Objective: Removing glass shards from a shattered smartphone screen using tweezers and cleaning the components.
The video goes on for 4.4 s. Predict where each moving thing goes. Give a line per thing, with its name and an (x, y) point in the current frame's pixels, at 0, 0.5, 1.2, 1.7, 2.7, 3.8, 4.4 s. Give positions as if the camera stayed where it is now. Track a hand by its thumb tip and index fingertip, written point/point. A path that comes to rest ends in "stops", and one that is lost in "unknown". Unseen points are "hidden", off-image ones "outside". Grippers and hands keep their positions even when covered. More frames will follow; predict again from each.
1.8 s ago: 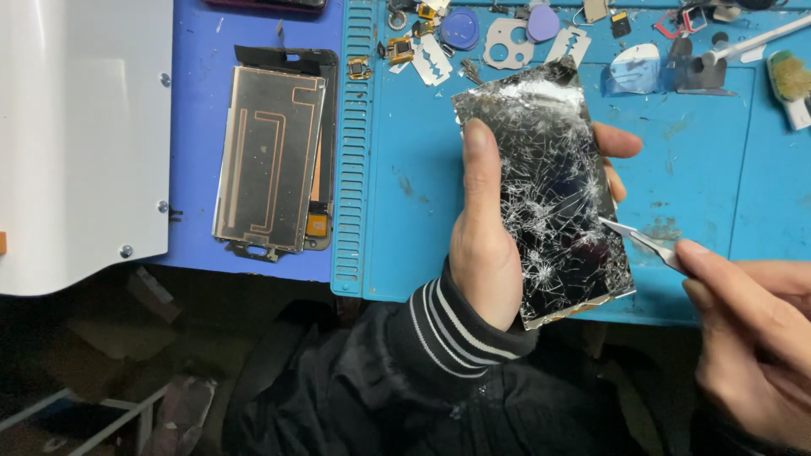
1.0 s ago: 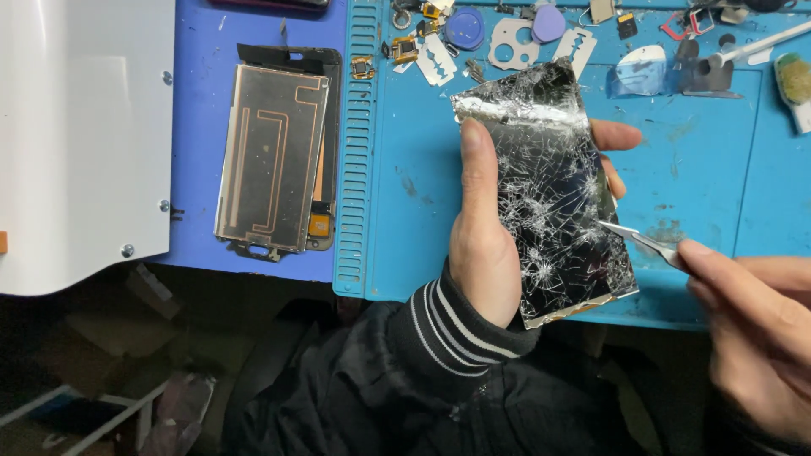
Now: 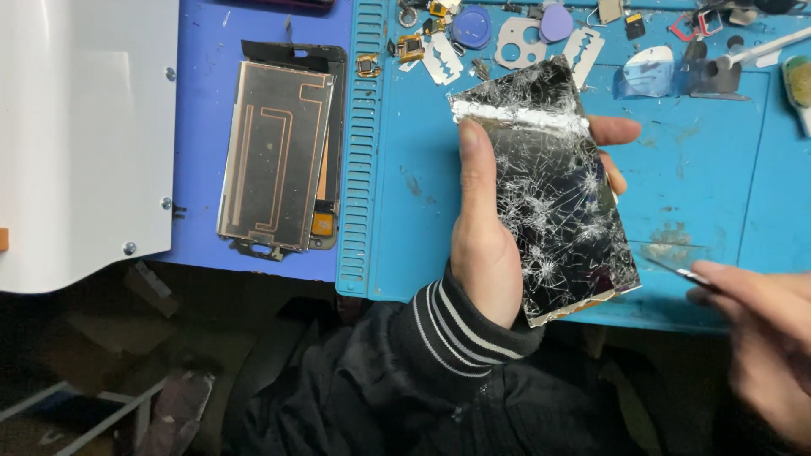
shattered smartphone screen: (551, 191) (551, 188) (540, 187) (543, 192) (569, 198) stops
slim metal scalpel-like tool: (696, 277) (685, 224) (646, 290) (654, 282) (672, 252) (665, 256) (654, 266)
left hand: (462, 122)/(623, 132) (473, 142)/(620, 128) (445, 146)/(594, 118) (447, 139)/(597, 122) (482, 116)/(653, 141) (481, 116)/(647, 144) (490, 118)/(641, 153)
right hand: (725, 310)/(710, 266) (716, 264)/(720, 229) (674, 319)/(664, 280) (677, 306)/(671, 267) (694, 266)/(692, 239) (684, 271)/(693, 238) (674, 293)/(674, 252)

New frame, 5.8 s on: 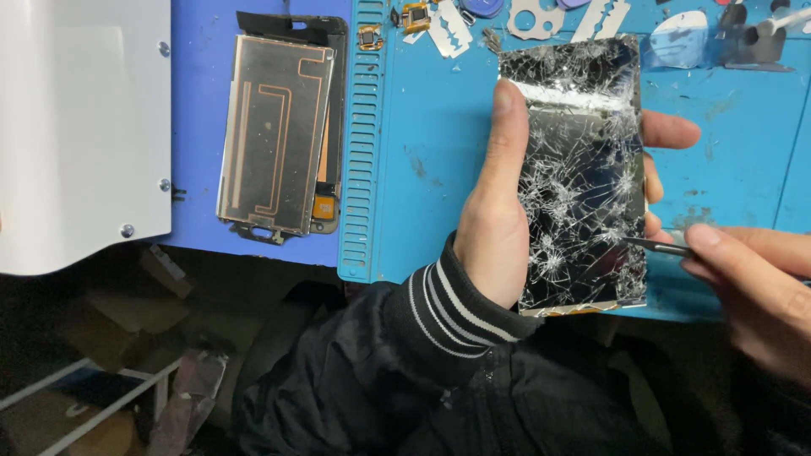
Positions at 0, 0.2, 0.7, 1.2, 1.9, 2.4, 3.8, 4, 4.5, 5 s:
shattered smartphone screen: (577, 177) (578, 181) (579, 188) (567, 176) (571, 175) (555, 174) (559, 170) (558, 168) (557, 172) (551, 168)
slim metal scalpel-like tool: (674, 250) (672, 254) (664, 259) (704, 242) (660, 238) (687, 231) (659, 234) (655, 231) (653, 225) (656, 233)
left hand: (494, 83)/(664, 120) (499, 86)/(676, 137) (508, 94)/(672, 145) (482, 86)/(655, 119) (488, 94)/(648, 117) (461, 91)/(634, 114) (466, 97)/(639, 111) (463, 98)/(638, 115) (462, 100)/(627, 110) (455, 101)/(629, 115)
right hand: (690, 274)/(704, 234) (697, 282)/(705, 236) (685, 275)/(688, 250) (721, 268)/(731, 230) (712, 308)/(678, 243) (718, 281)/(715, 228) (696, 275)/(680, 240) (688, 277)/(672, 238) (683, 259)/(676, 231) (684, 275)/(681, 246)

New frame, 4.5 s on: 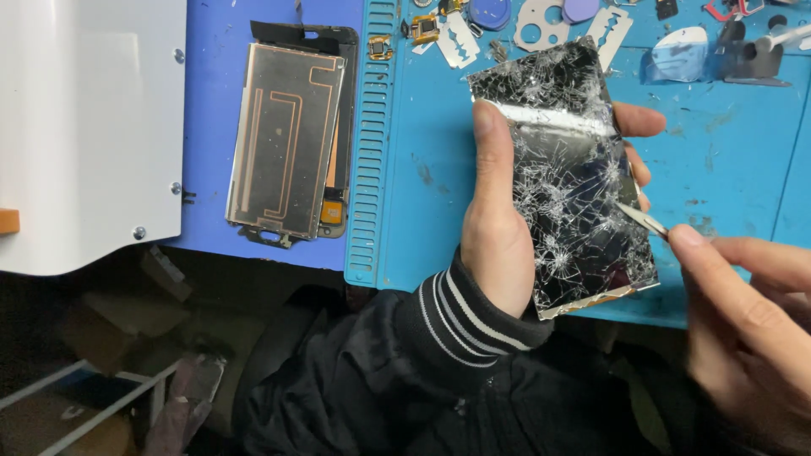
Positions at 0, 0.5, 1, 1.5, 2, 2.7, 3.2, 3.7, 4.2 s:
shattered smartphone screen: (566, 179) (561, 175) (562, 179) (561, 177) (562, 185) (581, 169) (586, 184) (593, 184) (590, 178)
slim metal scalpel-like tool: (660, 231) (663, 239) (654, 239) (648, 233) (646, 239) (589, 224) (638, 213) (642, 229) (621, 224)
left hand: (471, 104)/(639, 117) (463, 106)/(641, 123) (468, 99)/(640, 114) (466, 102)/(642, 115) (466, 108)/(644, 125) (470, 89)/(661, 78) (488, 98)/(667, 91) (494, 105)/(678, 92) (483, 96)/(677, 85)
right hand: (691, 265)/(685, 237) (692, 281)/(689, 252) (684, 300)/(676, 252) (677, 276)/(676, 243) (681, 296)/(674, 256) (617, 268)/(604, 239) (664, 265)/(659, 218) (664, 267)/(661, 227) (668, 277)/(649, 229)

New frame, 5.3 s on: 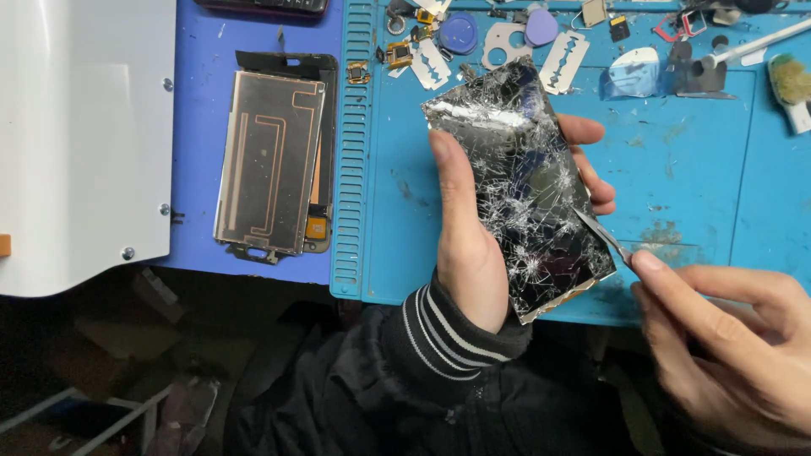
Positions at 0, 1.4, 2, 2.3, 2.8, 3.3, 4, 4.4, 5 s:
shattered smartphone screen: (523, 189) (523, 199) (526, 198) (525, 199) (533, 193) (545, 203) (553, 207) (556, 209) (547, 219)
slim metal scalpel-like tool: (618, 250) (652, 244) (608, 242) (606, 232) (592, 215) (599, 215) (616, 230) (652, 225) (671, 235)
left hand: (424, 138)/(589, 131) (430, 157)/(584, 139) (432, 158)/(576, 132) (433, 169)/(575, 125) (442, 155)/(577, 103) (433, 153)/(599, 107) (459, 173)/(596, 106) (441, 156)/(614, 103) (423, 148)/(620, 120)
right hand: (648, 300)/(646, 264) (679, 278)/(687, 249) (636, 291)/(638, 255) (635, 281)/(640, 252) (612, 289)/(619, 240) (621, 278)/(619, 229) (637, 269)/(636, 225) (672, 268)/(679, 229) (687, 275)/(704, 239)

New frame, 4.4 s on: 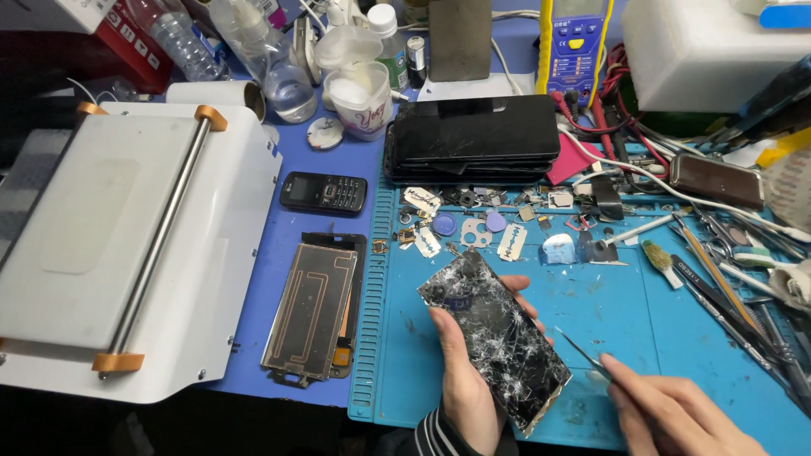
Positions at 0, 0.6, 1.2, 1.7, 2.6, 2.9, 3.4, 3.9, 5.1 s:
shattered smartphone screen: (499, 339) (494, 345) (478, 334) (475, 333) (475, 332) (472, 331) stops
slim metal scalpel-like tool: (593, 362) (606, 369) (571, 376) (568, 382) (565, 381) (559, 378) (554, 369) stops
left hand: (428, 308)/(522, 280) (419, 304)/(525, 288) (417, 300)/(510, 296) (415, 303)/(502, 293) (413, 307)/(500, 293) (414, 311)/(500, 293) (412, 318)/(493, 294) (414, 318)/(496, 295) (407, 318)/(492, 295)
right hand: (620, 398)/(609, 363) (631, 404)/(625, 370) (608, 409)/(591, 377) (600, 418)/(593, 388) (597, 418)/(589, 387) (592, 415)/(583, 385) (586, 401)/(577, 376) (589, 405)/(578, 375) (582, 406)/(577, 379)

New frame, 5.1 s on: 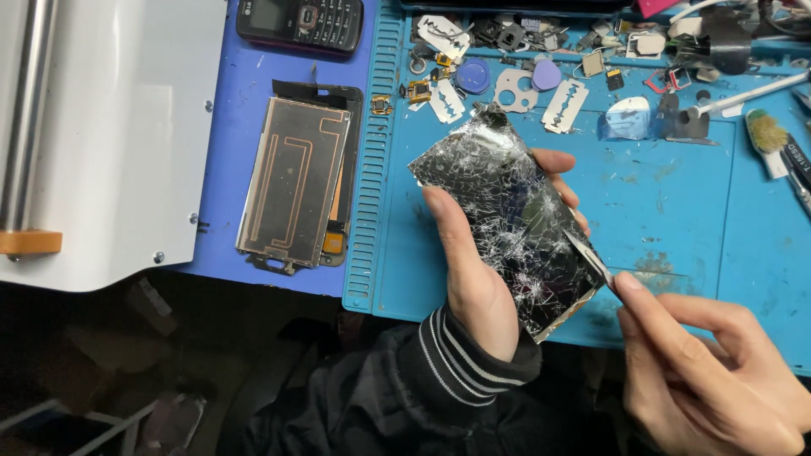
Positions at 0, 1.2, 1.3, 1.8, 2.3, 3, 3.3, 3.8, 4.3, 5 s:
left hand: (420, 193)/(558, 165) (431, 190)/(561, 172) (430, 190)/(562, 172) (429, 188)/(564, 175) (431, 188)/(570, 178) (434, 187)/(569, 182) (422, 193)/(555, 174) (432, 183)/(572, 174) (433, 189)/(572, 177) (437, 202)/(567, 173)

